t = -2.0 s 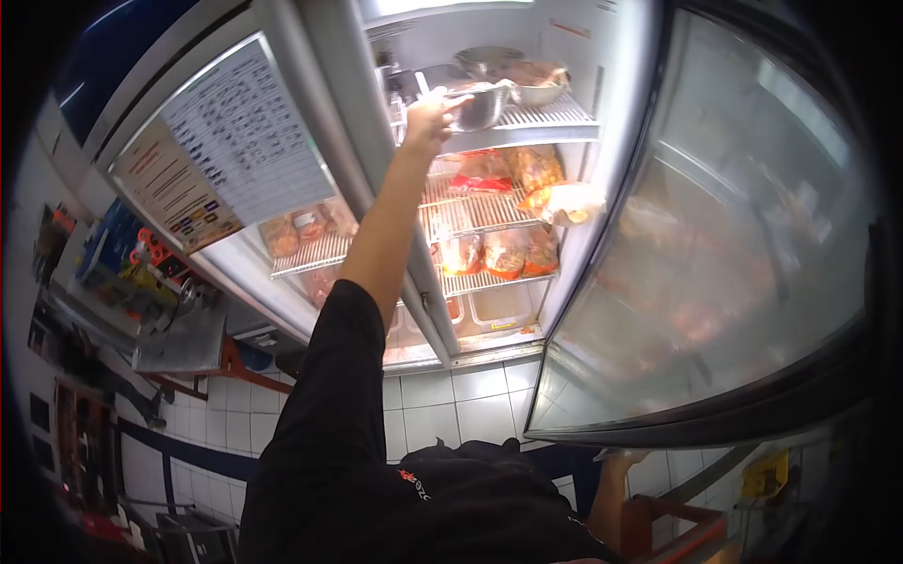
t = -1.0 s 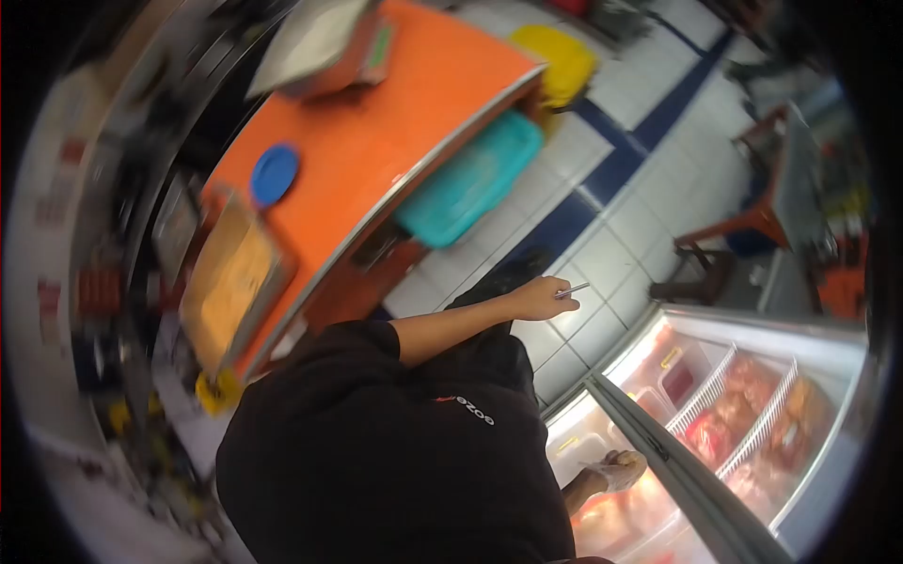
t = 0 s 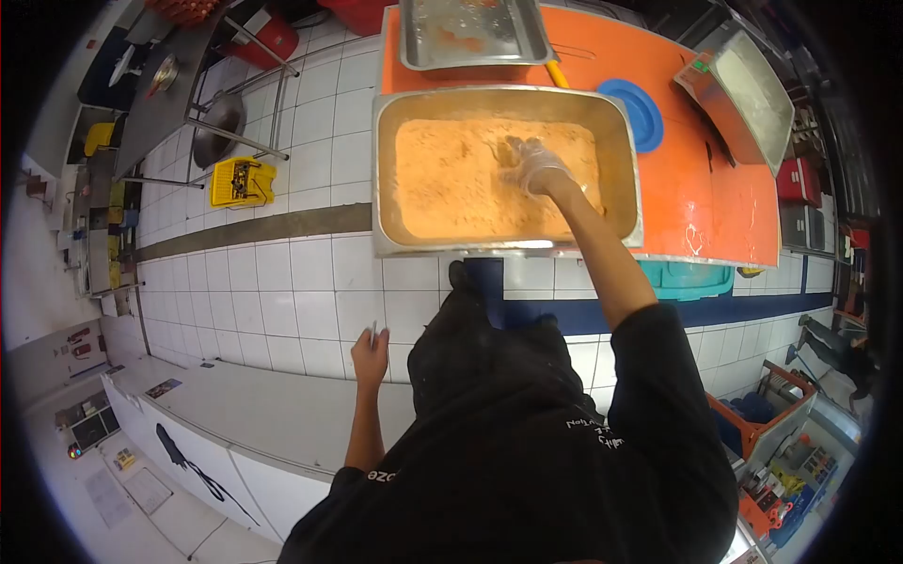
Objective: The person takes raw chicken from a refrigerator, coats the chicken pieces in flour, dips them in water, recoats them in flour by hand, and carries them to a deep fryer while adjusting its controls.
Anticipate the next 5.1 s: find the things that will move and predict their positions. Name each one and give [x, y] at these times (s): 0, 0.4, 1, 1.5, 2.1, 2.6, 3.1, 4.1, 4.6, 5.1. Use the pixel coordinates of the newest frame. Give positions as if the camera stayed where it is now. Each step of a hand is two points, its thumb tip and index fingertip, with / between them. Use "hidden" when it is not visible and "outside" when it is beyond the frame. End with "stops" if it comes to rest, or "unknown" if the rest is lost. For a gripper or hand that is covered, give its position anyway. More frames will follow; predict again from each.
thin silver pen-like stick: [374, 334] [367, 360] [370, 316] [375, 313] [376, 311] [382, 322] [383, 320] [386, 321] [384, 311] [283, 227]
raw chicken pieces: [514, 149] [513, 183] [523, 147] [509, 163] [545, 153] [522, 140] [524, 184] [531, 189] stops
raw chicken piece: hidden hidden hidden hidden [492, 71] [492, 71] [492, 71] [492, 71] [492, 71] [525, 111]
left hand: [385, 330]/[376, 346] [378, 357]/[376, 372] [381, 309]/[383, 325] [385, 308]/[386, 322] [388, 306]/[390, 320] [392, 317]/[395, 331] [393, 314]/[396, 328] [397, 316]/[398, 329] [393, 307]/[396, 322] [295, 211]/[300, 230]
right hand: [515, 164]/[516, 145] [512, 161]/[518, 151] [523, 159]/[522, 148] [508, 176]/[502, 157] [549, 163]/[546, 152] [521, 151]/[518, 147] [526, 183]/[522, 185] [532, 167]/[532, 163] [546, 153]/[546, 155] [549, 150]/[545, 151]

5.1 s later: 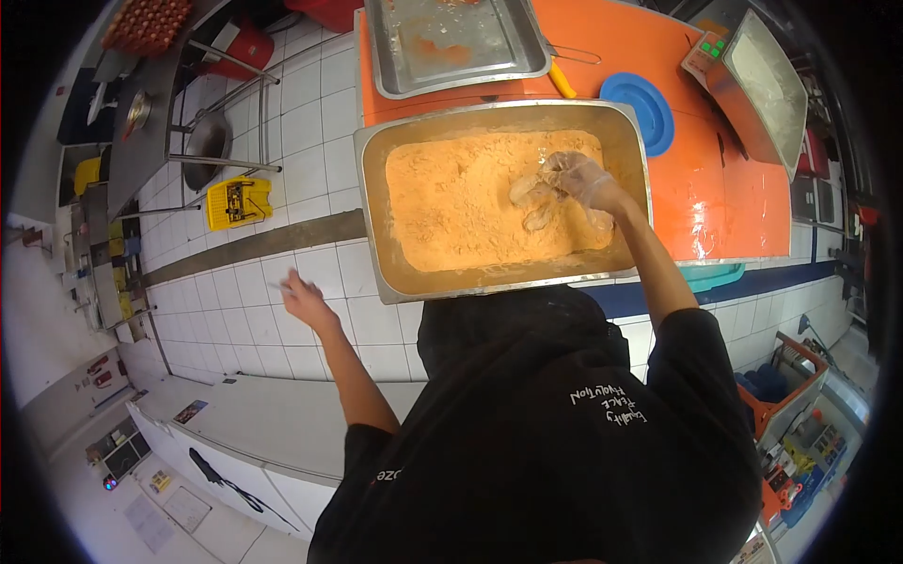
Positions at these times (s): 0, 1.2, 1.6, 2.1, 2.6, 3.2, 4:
thin silver pen-like stick: [282, 288] [319, 283] [319, 303] [319, 306] [323, 294] [345, 81] [377, 69]
raw chicken pieces: [539, 216] [538, 202] [546, 207] [532, 199] [529, 211] stops
raw chicken piece: [525, 188] [517, 192] [517, 192] [517, 192] [517, 209] stops
left hand: [291, 270]/[299, 288] [334, 265]/[340, 284] [332, 285]/[338, 300] [332, 289]/[338, 304] [335, 276]/[342, 292] [369, 74]/[366, 90] [392, 72]/[380, 91]
right hand: [553, 179]/[548, 179] [537, 185]/[538, 187] [541, 194]/[540, 200] [536, 190]/[534, 186] [520, 202]/[525, 207] [527, 211]/[532, 211] [529, 215]/[528, 214]

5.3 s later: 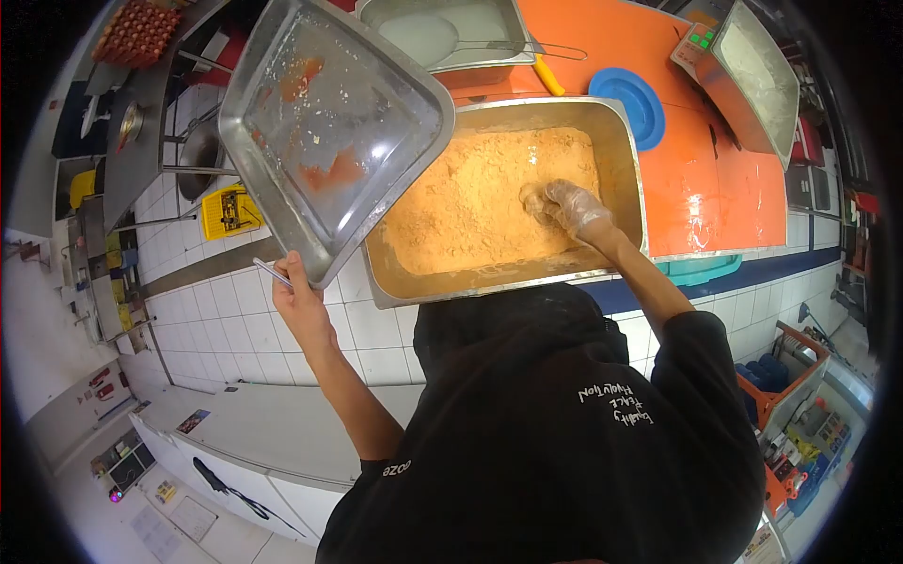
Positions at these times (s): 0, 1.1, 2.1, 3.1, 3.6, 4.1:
shallow stained steel tray: [333, 134] [341, 133] [302, 169] [314, 154] [324, 167] [337, 172]
thin silver pen-like stick: [272, 272] [276, 274] [261, 307] [293, 304] stops
raw chicken piece: [531, 195] [531, 177] [430, 34] [432, 49] [446, 30] [497, 194]
left hand: [290, 254]/[302, 270] [294, 254]/[307, 271] [271, 288]/[286, 306] [293, 287]/[307, 293] [300, 289]/[314, 306] [300, 290]/[314, 307]
right hand: [544, 202]/[552, 199] [537, 173]/[531, 176] [423, 43]/[430, 36] [426, 45]/[434, 45] [455, 28]/[448, 31] [532, 169]/[537, 164]

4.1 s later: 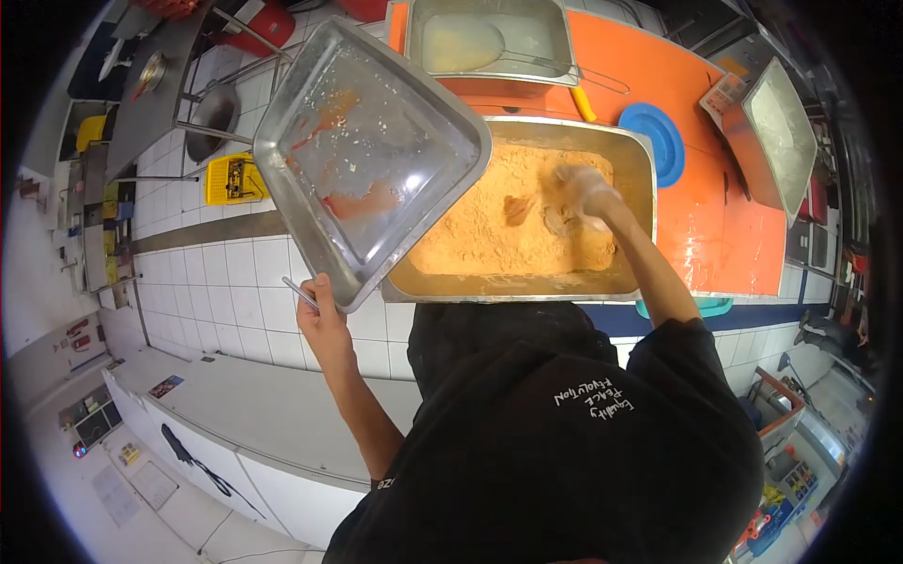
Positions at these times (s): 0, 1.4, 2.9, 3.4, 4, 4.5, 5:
shallow stained steel tray: [368, 161] [381, 151] [385, 136] [359, 141] [338, 152] [340, 146] [347, 148]
thin silver pen-like stick: [301, 293] [304, 277] [304, 265] [298, 274] [291, 284] stops
raw chicken pieces: [559, 217] [559, 224] [573, 202] [519, 35] [470, 50] [485, 44] [500, 13]
left hand: [316, 276]/[327, 295] [326, 258]/[334, 281] [325, 249]/[332, 274] [313, 255]/[320, 282] [303, 265]/[312, 292] stops
right hand: [557, 191]/[561, 187] [558, 227]/[561, 217] [590, 194]/[587, 198] [536, 34]/[530, 34] [463, 51]/[471, 46] [481, 38]/[481, 42] [500, 12]/[484, 2]

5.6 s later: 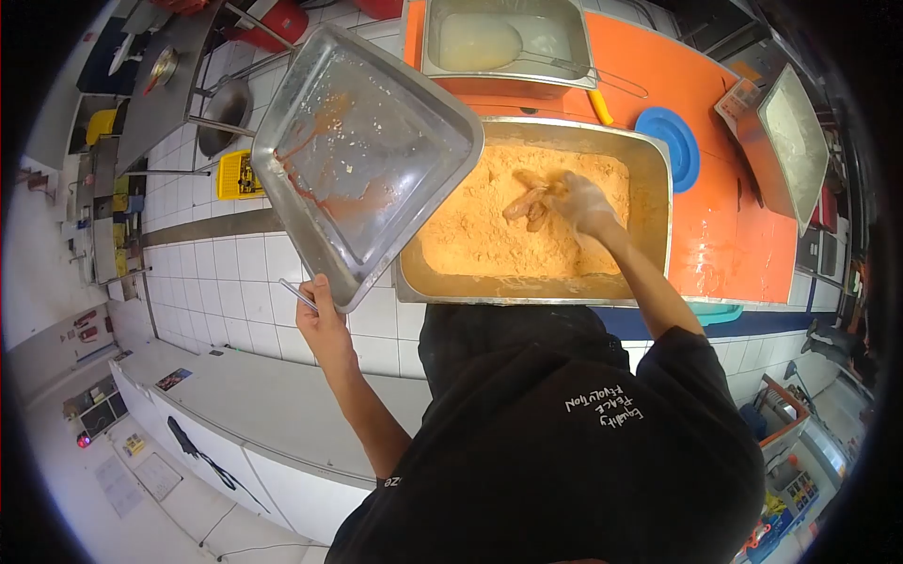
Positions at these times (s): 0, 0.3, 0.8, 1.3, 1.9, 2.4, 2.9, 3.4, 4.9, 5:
shallow stained steel tray: [364, 162] [367, 164] [369, 163] [372, 165] stops
raw chicken pieces: [533, 195] [529, 198] [527, 200] [527, 191] [514, 186] [517, 186] [522, 175] [505, 187] [514, 214] [530, 205]
right hand: [541, 191]/[537, 184] [538, 251]/[549, 232] [510, 242]/[515, 187] [527, 224]/[536, 181] [494, 207]/[506, 181] [510, 211]/[513, 184] [518, 195]/[517, 178] [511, 216]/[506, 183] [535, 264]/[534, 239] [534, 232]/[528, 217]

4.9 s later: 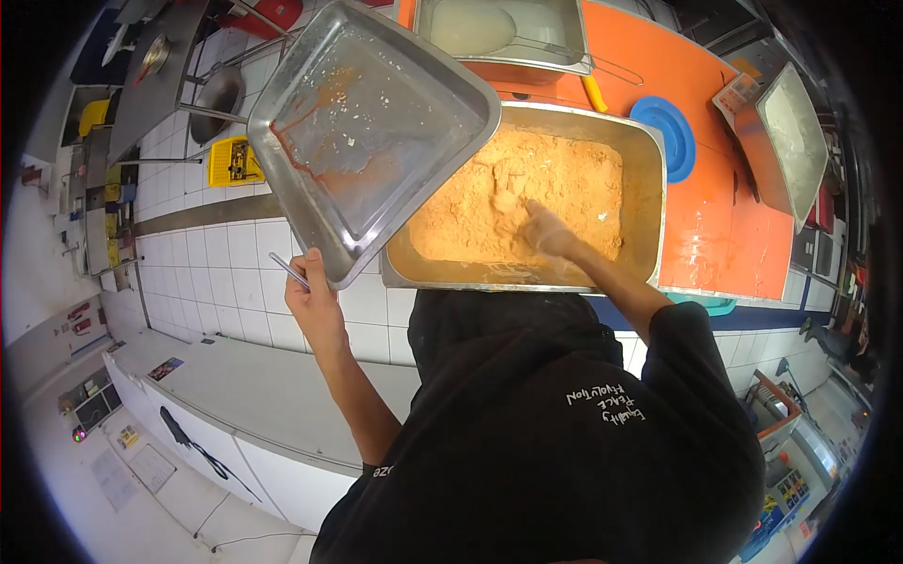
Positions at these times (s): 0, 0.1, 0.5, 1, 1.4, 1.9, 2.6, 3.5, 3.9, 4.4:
raw chicken pieces: [508, 197] [524, 188] [491, 187] [541, 161] [563, 183] [516, 213] [550, 185] [522, 221] [524, 211] [522, 198]
right hand: [529, 248]/[527, 223] [527, 215]/[522, 200] [484, 212]/[482, 173] [540, 167]/[534, 164] [567, 175]/[562, 176] [510, 219]/[520, 210] [562, 187]/[563, 178] [537, 228]/[540, 215] [536, 221]/[525, 203] [539, 210]/[536, 202]

